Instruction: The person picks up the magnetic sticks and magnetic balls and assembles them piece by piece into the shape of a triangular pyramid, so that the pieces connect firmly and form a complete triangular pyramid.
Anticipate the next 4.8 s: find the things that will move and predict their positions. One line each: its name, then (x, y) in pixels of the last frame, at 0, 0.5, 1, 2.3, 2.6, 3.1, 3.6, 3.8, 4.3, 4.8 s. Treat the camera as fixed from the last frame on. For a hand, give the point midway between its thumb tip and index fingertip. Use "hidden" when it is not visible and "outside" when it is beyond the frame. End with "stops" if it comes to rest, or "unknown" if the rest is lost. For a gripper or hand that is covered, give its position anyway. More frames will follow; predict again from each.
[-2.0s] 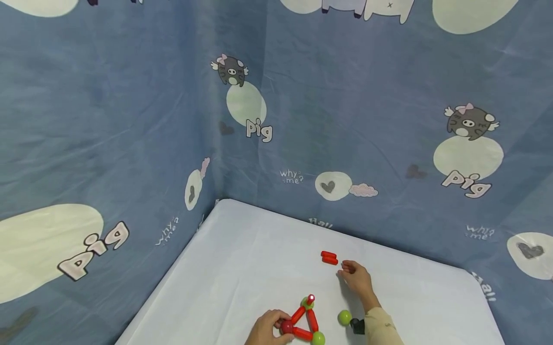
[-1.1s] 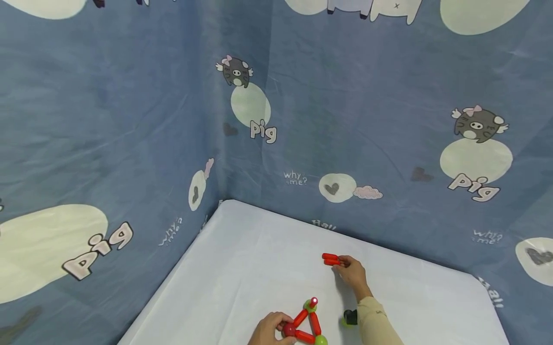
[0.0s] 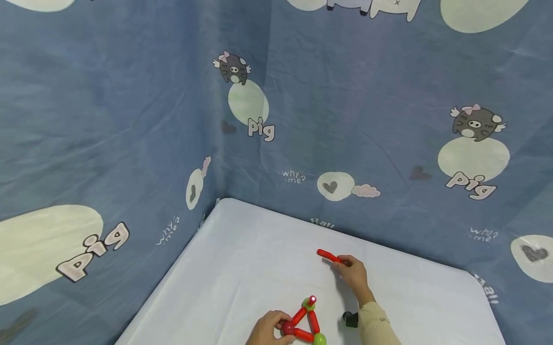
red magnetic stick: (336, 260) (335, 259) (338, 271) (333, 300) (334, 304) (329, 314) (327, 319) (327, 320) stops
right hand: (327, 260) (330, 258) (335, 266) (325, 295) (325, 299) (319, 309) (316, 314) (316, 315) stops

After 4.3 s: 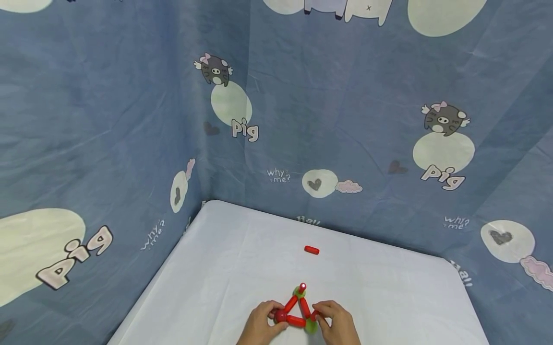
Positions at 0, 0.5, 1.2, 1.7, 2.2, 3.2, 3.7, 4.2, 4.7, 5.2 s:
right hand: (304, 310) (303, 311) (300, 314) (299, 314) (299, 321) stops

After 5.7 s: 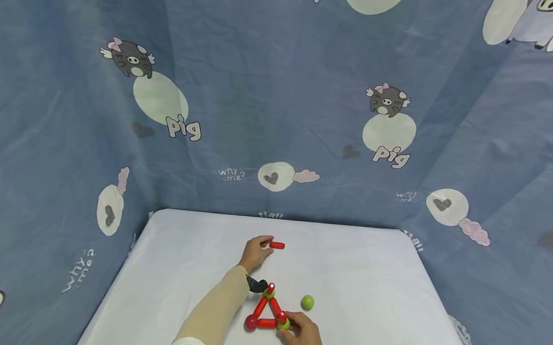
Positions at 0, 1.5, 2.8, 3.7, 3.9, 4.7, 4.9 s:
red magnetic stick: (276, 245) (260, 263) (240, 286) (243, 298) (246, 302) (251, 313) (251, 315)
left hand: (265, 243) (249, 260) (228, 281) (234, 288) (239, 294) (247, 304) (248, 305)

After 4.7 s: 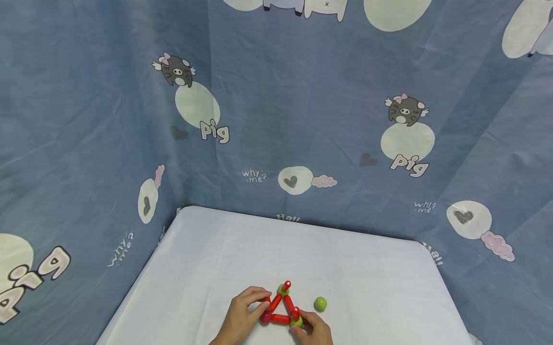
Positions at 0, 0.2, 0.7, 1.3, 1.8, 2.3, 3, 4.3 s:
left hand: (263, 297) (263, 299) (266, 301) (267, 302) (268, 304) (267, 303) (263, 309) (264, 307)

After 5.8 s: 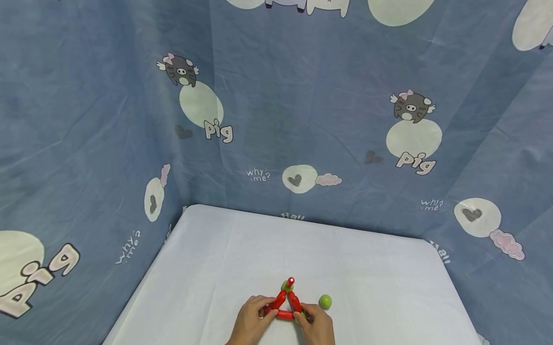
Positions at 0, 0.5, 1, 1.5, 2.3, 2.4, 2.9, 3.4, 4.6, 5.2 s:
right hand: (287, 307) (287, 306) (287, 306) (294, 293) (281, 285) (281, 286) (281, 289) (281, 290) (324, 297) (338, 317)

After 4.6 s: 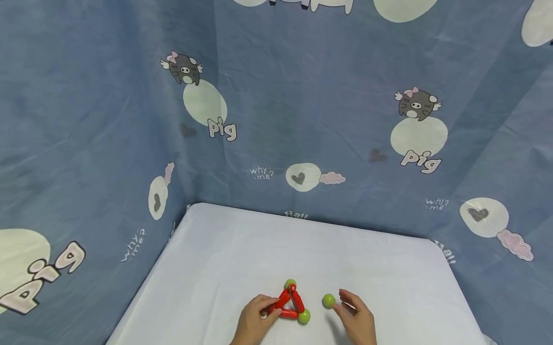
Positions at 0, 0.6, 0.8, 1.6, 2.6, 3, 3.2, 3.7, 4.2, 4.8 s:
green magnetic ball: (328, 301) (328, 301) (328, 301) (328, 301) (329, 301) (329, 300) (327, 299) (322, 294) (313, 288) (304, 289)
right hand: (327, 294) (341, 315) (340, 317) (333, 312) (322, 298) (320, 296) (319, 295) (312, 290) (304, 285) (294, 285)

